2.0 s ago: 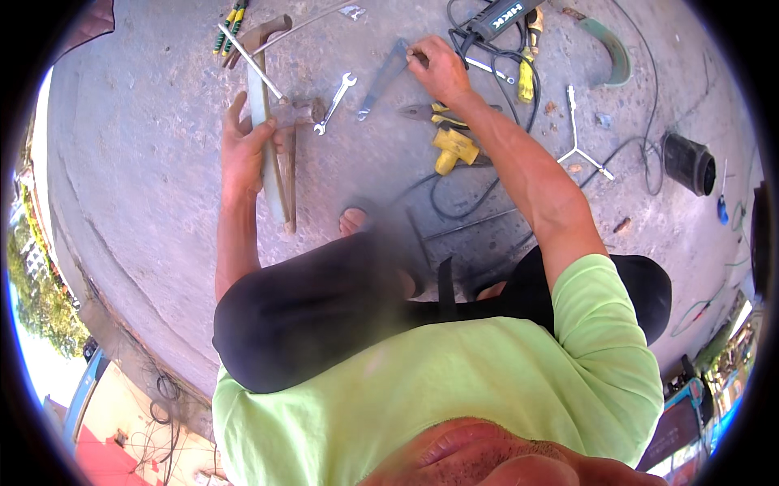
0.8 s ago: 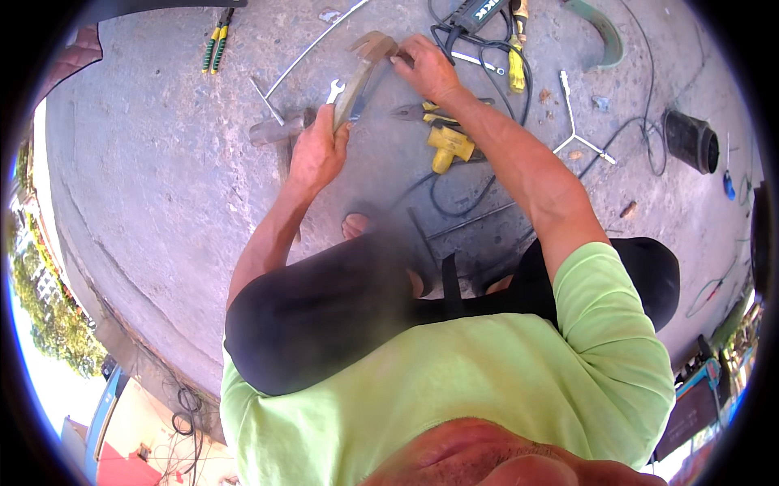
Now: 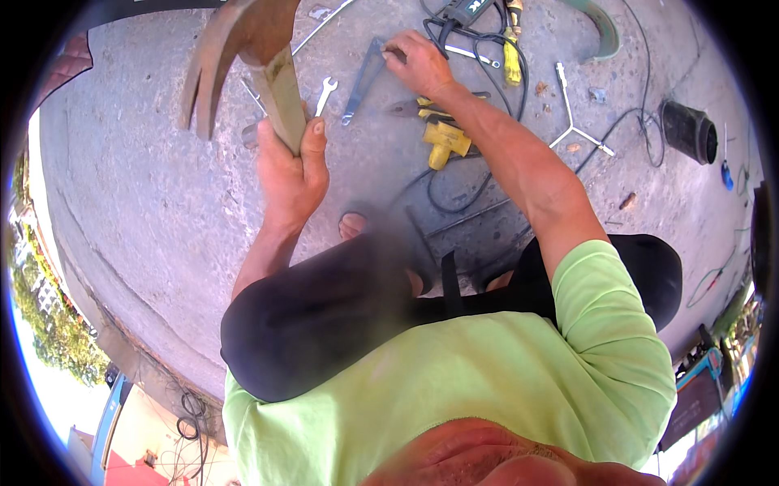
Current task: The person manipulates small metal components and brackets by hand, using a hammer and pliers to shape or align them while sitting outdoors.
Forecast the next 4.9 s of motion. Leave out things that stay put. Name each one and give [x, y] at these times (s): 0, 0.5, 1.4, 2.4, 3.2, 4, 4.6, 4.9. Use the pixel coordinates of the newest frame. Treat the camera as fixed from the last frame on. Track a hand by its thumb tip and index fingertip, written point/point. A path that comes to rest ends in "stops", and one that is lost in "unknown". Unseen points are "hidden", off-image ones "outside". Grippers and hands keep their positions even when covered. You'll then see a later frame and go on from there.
claw hammer with pale handle: [278, 85] [272, 89] [273, 84] [308, 96] [313, 170] [278, 153] stops
dark metal two-armed bracket: [364, 80] [363, 80] [366, 79] [364, 79] [379, 69] [363, 99] [361, 107] [321, 116]
left hand: [322, 119]/[307, 109] [329, 121]/[313, 113] [324, 121]/[308, 116] [333, 120]/[317, 117] [324, 194]/[314, 188] [371, 135]/[354, 110] [370, 135]/[358, 126] [313, 114]/[343, 124]
right hand: [388, 56]/[388, 49] [389, 56]/[391, 48] [389, 56]/[389, 49] [388, 57]/[388, 49] [391, 50]/[389, 40] [391, 50]/[360, 64] [384, 64]/[375, 100] [398, 73]/[401, 78]

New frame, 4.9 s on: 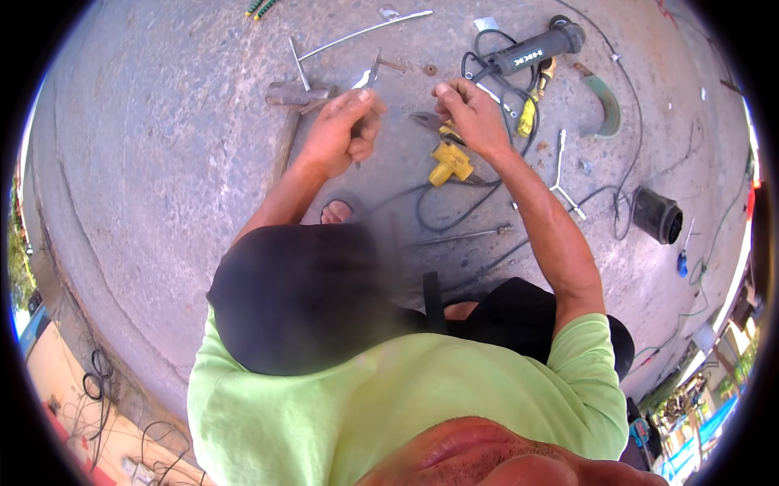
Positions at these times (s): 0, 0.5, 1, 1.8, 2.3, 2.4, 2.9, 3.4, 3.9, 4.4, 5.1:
dark metal two-armed bracket: [368, 95] [371, 104] [342, 94] [350, 86] [344, 82] [344, 80] [354, 97] [410, 79] [422, 79] stops
yellow and black pliers: [446, 128] [452, 133] [424, 109] [402, 111] [406, 115] [414, 119] [444, 97] [475, 94] [468, 99] [461, 96] [456, 96]
thin rusty nail: [392, 66] [396, 76] [358, 55] [367, 52] [386, 66] [403, 69] [427, 42] [451, 50] hidden hidden hidden
left hand: [364, 90]/[381, 111] [357, 95]/[384, 119] [333, 79]/[355, 97] [350, 83]/[363, 96] [350, 86]/[356, 97] [346, 80]/[356, 93] [341, 78]/[383, 100] [407, 94]/[402, 98] [408, 89]/[406, 97] [408, 89]/[404, 99] [413, 96]/[398, 105]
right hand: [442, 89]/[438, 95] [478, 153]/[485, 134] [436, 147]/[425, 140] [401, 152]/[395, 143] [406, 136]/[395, 125] [414, 139]/[404, 127] [433, 135]/[434, 117] [467, 127]/[484, 93] [463, 132]/[476, 99] [463, 129]/[472, 96] [464, 131]/[476, 85]

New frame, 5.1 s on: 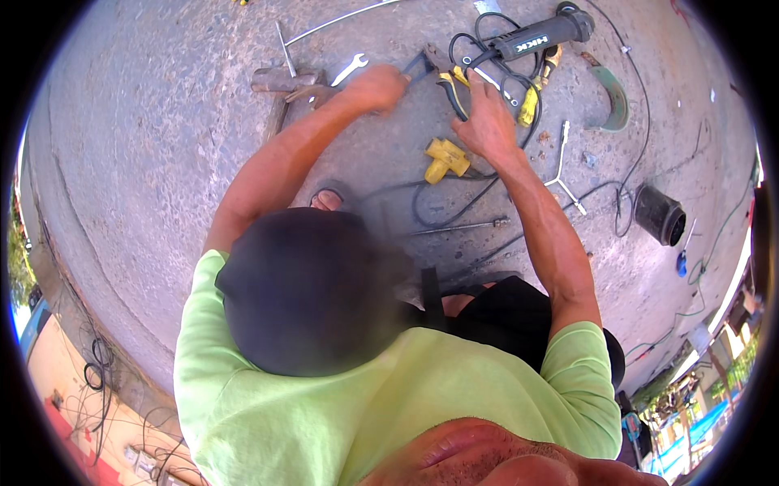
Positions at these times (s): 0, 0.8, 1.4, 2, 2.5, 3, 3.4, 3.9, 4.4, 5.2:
claw hammer with pale handle: [313, 97] [305, 133] [368, 25] [373, 59] [381, 70] [385, 83] [372, 47] [338, 102] [332, 118] [332, 118]
dark metal two-armed bracket: [414, 68] [423, 91] [423, 91] [423, 91] [423, 91] [423, 91] [423, 91] [423, 91] [384, 76] [337, 94]
yellow and black pliers: [452, 83] [451, 82] [454, 82] [448, 81] [448, 81] [451, 82] [451, 82] [455, 83] [429, 83] [429, 102]
left hand: [408, 80]/[392, 90] [307, 153]/[295, 140] [399, 68]/[382, 50] [380, 79]/[366, 75] [381, 77]/[366, 72] [381, 85]/[363, 81] [390, 77]/[376, 73] [346, 113]/[337, 118] [392, 78]/[400, 87] [349, 82]/[369, 86]
right hand: [461, 118]/[475, 70] [463, 118]/[470, 69] [462, 117]/[472, 69] [456, 117]/[463, 69] [458, 115]/[463, 66] [456, 116]/[465, 68] [457, 117]/[465, 69] [455, 120]/[470, 71] [435, 125]/[450, 68] [437, 140]/[446, 90]

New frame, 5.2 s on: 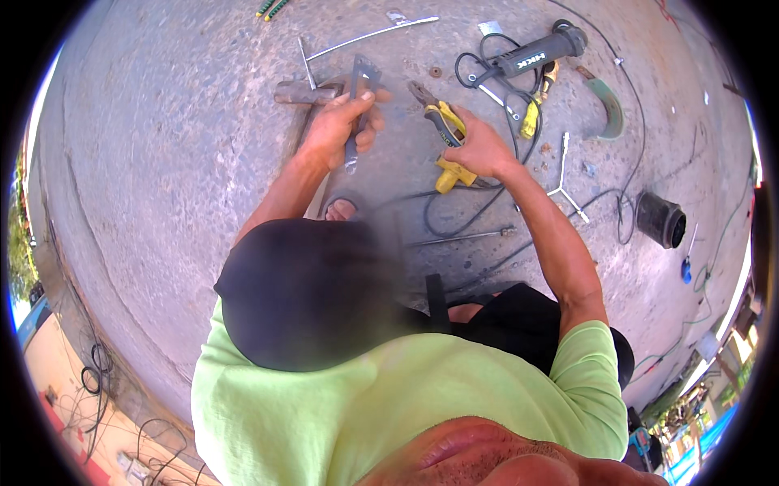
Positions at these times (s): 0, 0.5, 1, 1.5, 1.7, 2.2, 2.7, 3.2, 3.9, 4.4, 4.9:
dark metal two-armed bracket: [359, 103] [387, 109] [414, 137] [409, 130] [398, 125] [398, 127] [412, 132] [431, 138] [430, 141] [442, 136] [442, 142]
yellow and black pliers: [439, 114] [417, 124] [438, 141] stops
left hand: [369, 94]/[385, 99] [377, 106]/[394, 113] [401, 114]/[429, 149] [390, 112]/[422, 143] [374, 106]/[409, 129] [368, 108]/[397, 126] [388, 108]/[420, 133] [409, 117]/[445, 148] [417, 125]/[444, 145] [440, 152]/[436, 122] [435, 167]/[435, 124]
right hand: [447, 151]/[454, 106] [428, 151]/[427, 114] [437, 104]/[421, 95] [448, 105]/[448, 106] [498, 97]/[501, 98] [552, 153]/[555, 148] [541, 157]/[541, 151] [460, 128]/[460, 114] [455, 124]/[457, 111] [462, 124]/[456, 116] [468, 121]/[446, 133]

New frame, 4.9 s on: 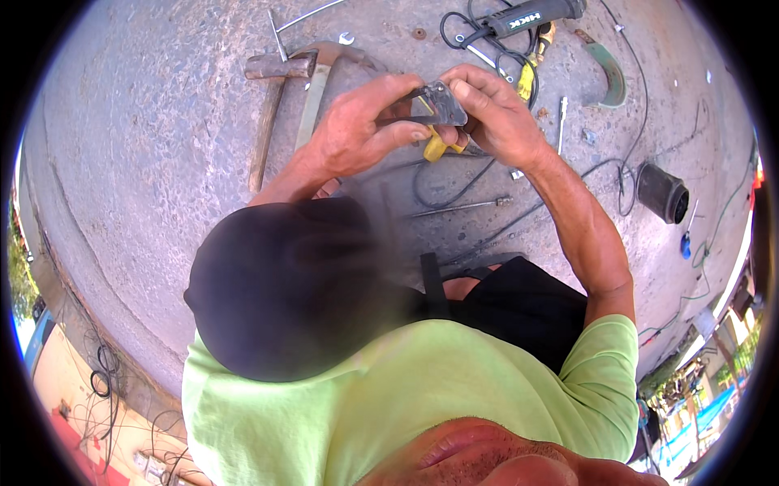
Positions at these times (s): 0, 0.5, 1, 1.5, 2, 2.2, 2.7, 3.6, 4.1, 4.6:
dark metal two-armed bracket: [422, 107] [422, 110] [420, 106] [406, 93] [383, 93] [386, 95] [385, 102] [364, 100] [382, 112] [402, 124]
left hand: [419, 135]/[418, 88] [417, 138]/[418, 85] [420, 135]/[414, 83] [398, 109]/[406, 87] [375, 89]/[402, 101] [375, 93]/[399, 102] [375, 95]/[401, 109] [350, 83]/[384, 102] [373, 100]/[395, 113] [408, 126]/[407, 117]
right hand: [455, 83]/[431, 97] [448, 67]/[438, 105] [444, 69]/[440, 111] [430, 79]/[433, 81] [411, 82]/[418, 77] [409, 79]/[410, 93] [408, 84]/[419, 88] [452, 121]/[432, 124] [586, 128]/[589, 138] [581, 134]/[585, 140]

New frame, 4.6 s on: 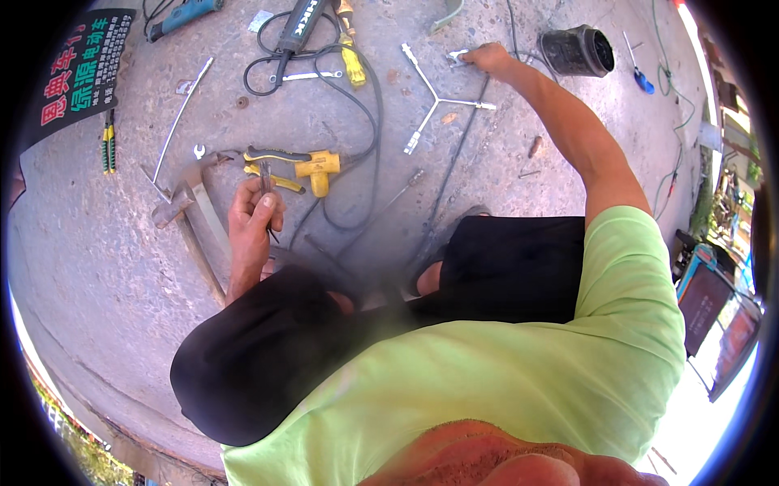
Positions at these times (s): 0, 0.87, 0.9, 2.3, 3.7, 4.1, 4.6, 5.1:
dark metal two-armed bracket: [267, 194] [264, 165] [264, 166] [263, 174] [260, 176] [261, 176] [262, 181] [253, 178]
small clear plastic bag: [459, 57] [258, 123] [257, 125] [259, 150] [256, 153] [260, 151] [257, 158] [243, 159]
left hand: [269, 195]/[269, 184] [263, 184]/[259, 175] [262, 185]/[257, 175] [261, 193]/[250, 183] [260, 192]/[254, 186] [261, 193]/[256, 190] [256, 182]/[259, 179] [247, 180]/[256, 179]
right hand: [457, 57]/[468, 59] [280, 119]/[280, 113] [278, 123]/[278, 116] [276, 136]/[285, 137] [274, 142]/[282, 142] [280, 157]/[286, 142] [275, 164]/[284, 151] [267, 166]/[262, 152]

